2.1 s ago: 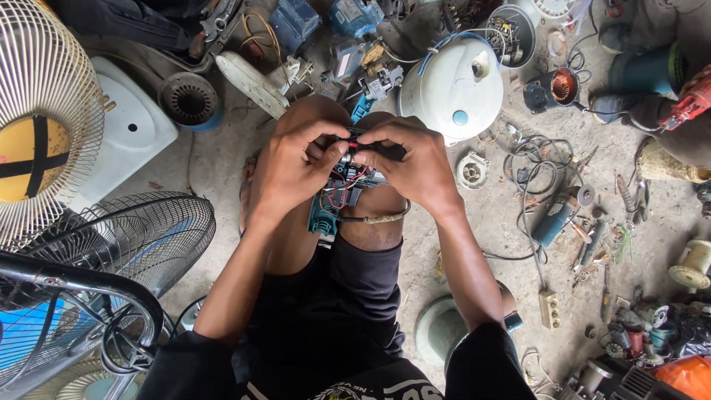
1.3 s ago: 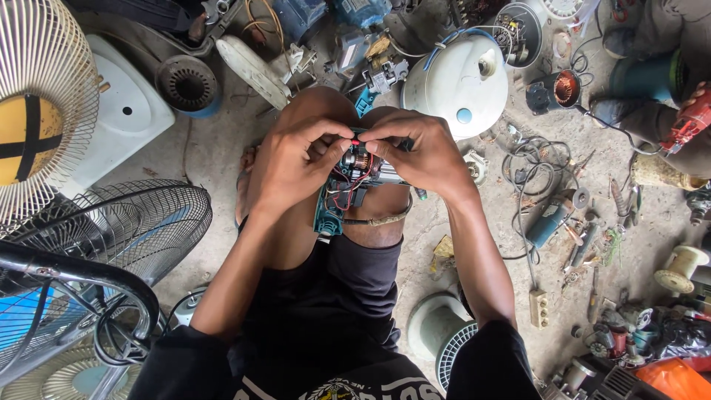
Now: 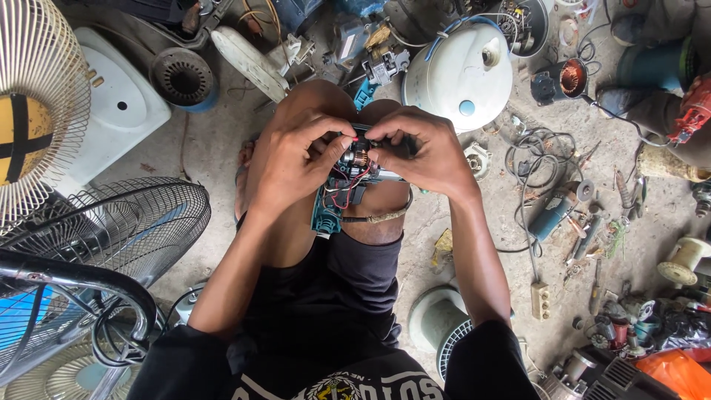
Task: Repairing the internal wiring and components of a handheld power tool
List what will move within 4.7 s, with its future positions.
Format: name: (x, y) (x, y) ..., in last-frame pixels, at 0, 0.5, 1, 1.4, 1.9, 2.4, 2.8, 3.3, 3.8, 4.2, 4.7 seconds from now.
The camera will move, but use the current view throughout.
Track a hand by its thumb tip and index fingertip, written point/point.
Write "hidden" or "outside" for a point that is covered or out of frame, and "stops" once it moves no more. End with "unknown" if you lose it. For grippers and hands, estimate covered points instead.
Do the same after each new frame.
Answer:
left hand: (347, 133)/(355, 128) (349, 128)/(353, 127) (351, 128)/(353, 129) (351, 133)/(354, 137) (342, 143)/(348, 147) (348, 134)/(355, 129) (363, 128)/(351, 125) (345, 131)/(348, 126) (338, 138)/(347, 136) (340, 138)/(348, 127) (346, 166)/(350, 128)
right hand: (370, 156)/(368, 138) (365, 160)/(361, 135) (364, 132)/(356, 128) (365, 133)/(360, 131) (363, 140)/(360, 134) (367, 138)/(362, 135) (356, 158)/(370, 143) (364, 142)/(364, 138) (363, 139)/(359, 138) (360, 137)/(362, 134) (364, 146)/(360, 121)

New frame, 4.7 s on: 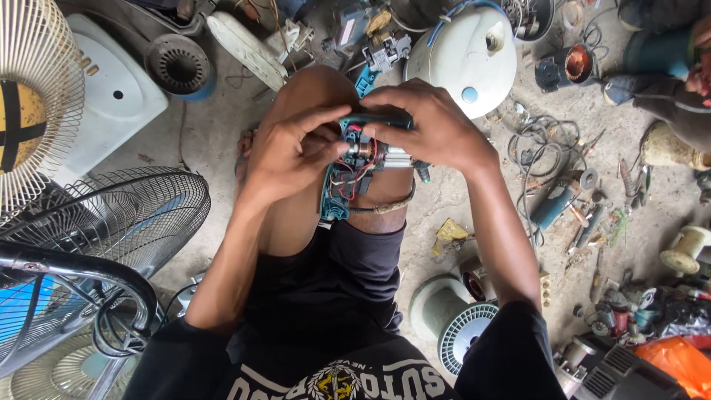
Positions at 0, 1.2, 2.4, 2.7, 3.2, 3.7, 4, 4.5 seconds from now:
opened teal power tool with exposed motor: (359, 159) (384, 154) (394, 141) (395, 139) (387, 140) stops
left hand: (346, 152)/(349, 113) (364, 152)/(366, 98) (384, 147)/(369, 106) (393, 152)/(391, 150) (385, 151)/(385, 145) (368, 171)/(359, 131) (373, 167)/(362, 142) (369, 169)/(374, 151)
right hand: (364, 130)/(359, 104) (384, 123)/(372, 106) (403, 100)/(395, 94) (399, 102)/(393, 98) stops

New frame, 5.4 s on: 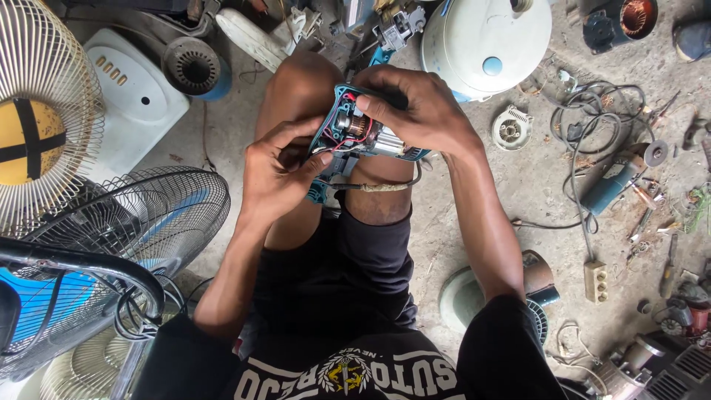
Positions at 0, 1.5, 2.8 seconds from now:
opened teal power tool with exposed motor: (355, 137) (347, 128) (334, 132)
left hand: (331, 155)/(323, 122) (316, 148)/(327, 137) (312, 156)/(307, 146)
right hand: (358, 101)/(354, 89) (342, 145)/(335, 126) (333, 132)/(340, 130)

